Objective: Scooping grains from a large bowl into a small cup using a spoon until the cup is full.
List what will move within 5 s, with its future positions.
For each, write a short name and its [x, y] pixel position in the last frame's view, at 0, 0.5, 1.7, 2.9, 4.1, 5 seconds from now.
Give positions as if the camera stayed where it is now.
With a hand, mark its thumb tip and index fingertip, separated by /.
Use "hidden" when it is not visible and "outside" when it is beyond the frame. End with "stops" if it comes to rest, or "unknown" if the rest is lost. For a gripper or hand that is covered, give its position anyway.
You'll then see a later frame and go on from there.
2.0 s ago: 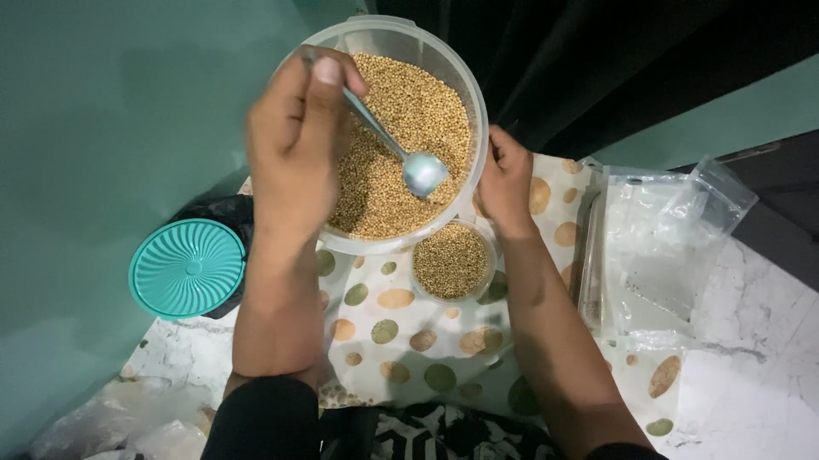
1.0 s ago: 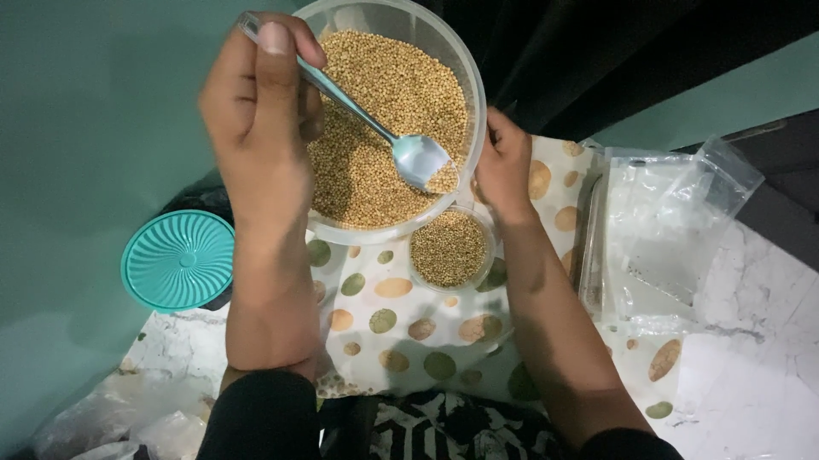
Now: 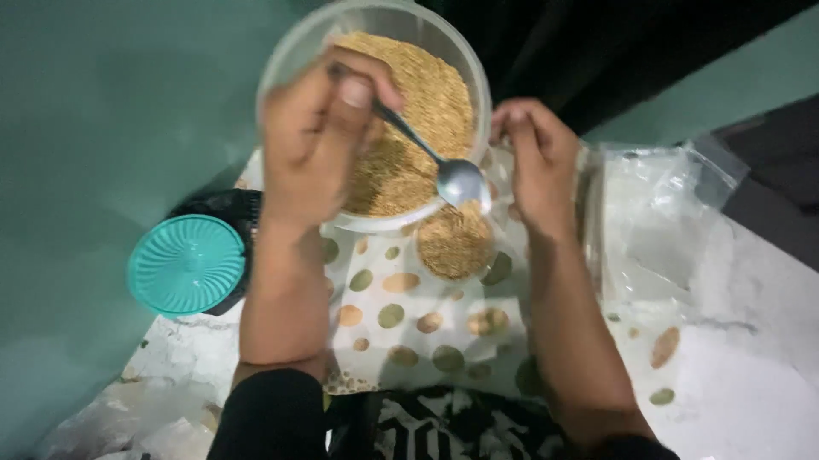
metal spoon: [422, 146] [442, 170] [394, 127] [392, 136] [392, 124] [398, 142]
small clear plastic cup: [454, 241] [453, 246] [474, 224] [468, 237] [462, 243] [462, 243]
left hand: [359, 76]/[391, 100] [379, 137]/[419, 140] [323, 36]/[359, 72] [296, 34]/[335, 71] [299, 67]/[306, 88] [333, 49]/[354, 87]
right hand: [516, 110]/[493, 123] [477, 224]/[478, 234] [510, 196]/[499, 182] [504, 206]/[491, 189] [502, 212]/[484, 196] [500, 209]/[484, 197]

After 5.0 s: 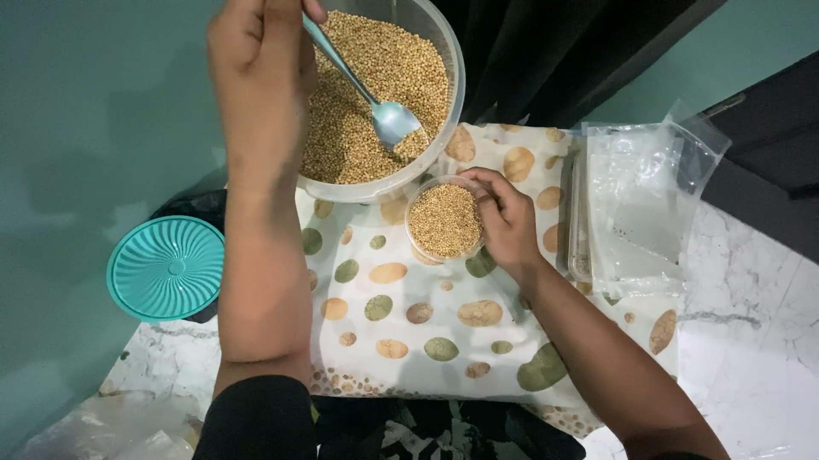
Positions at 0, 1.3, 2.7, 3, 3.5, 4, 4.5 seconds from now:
metal spoon: [362, 91] [352, 80] [360, 47] [358, 50] [363, 53] stops
left hand: outside/[314, 31] outside/[245, 53] outside/[232, 50] outside/[236, 54] stops
right hand: [480, 187]/[464, 177] [479, 190]/[464, 176] [471, 190]/[473, 138] [454, 179]/[445, 134] [469, 182]/[432, 156] [452, 188]/[418, 166] [422, 183]/[411, 177]

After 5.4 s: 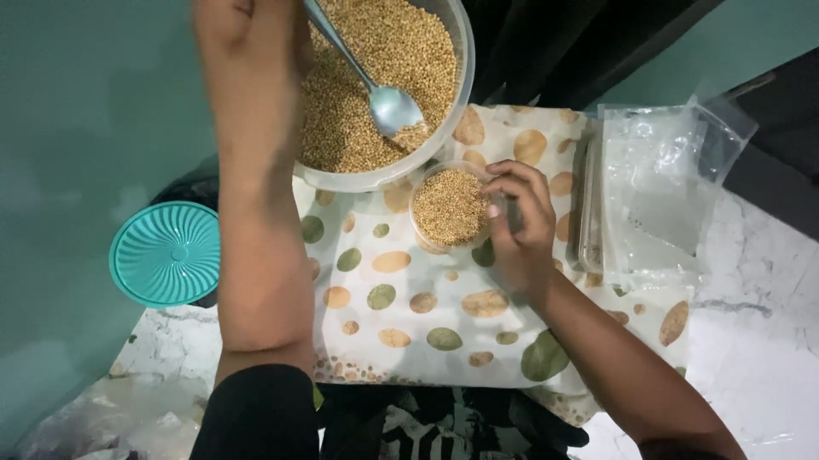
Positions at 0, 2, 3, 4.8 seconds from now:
metal spoon: [362, 74] [380, 71] [381, 103] [398, 96]
left hand: outside/[266, 30] [5, 47]/[34, 40] [284, 217]/[228, 195] unknown
right hand: [491, 200]/[482, 190] [346, 18]/[376, 72] [348, 54]/[351, 63] [363, 38]/[361, 54]

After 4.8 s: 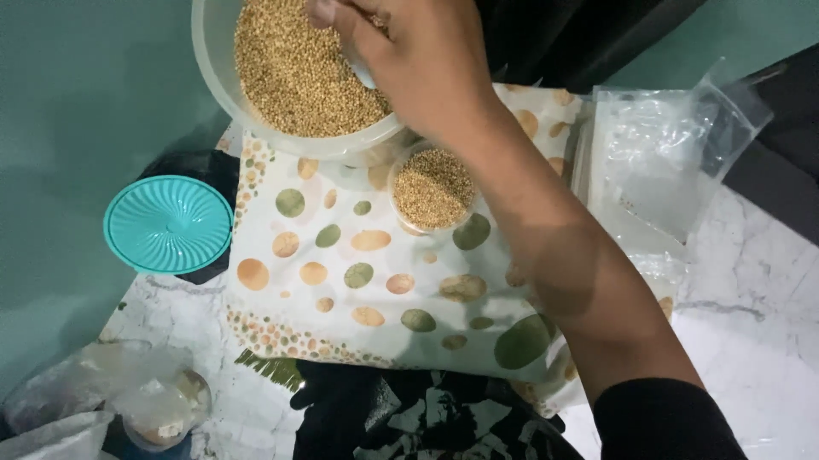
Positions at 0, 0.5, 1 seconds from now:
right hand: [322, 6]/[324, 24] [328, 2]/[348, 37] [340, 7]/[336, 26]

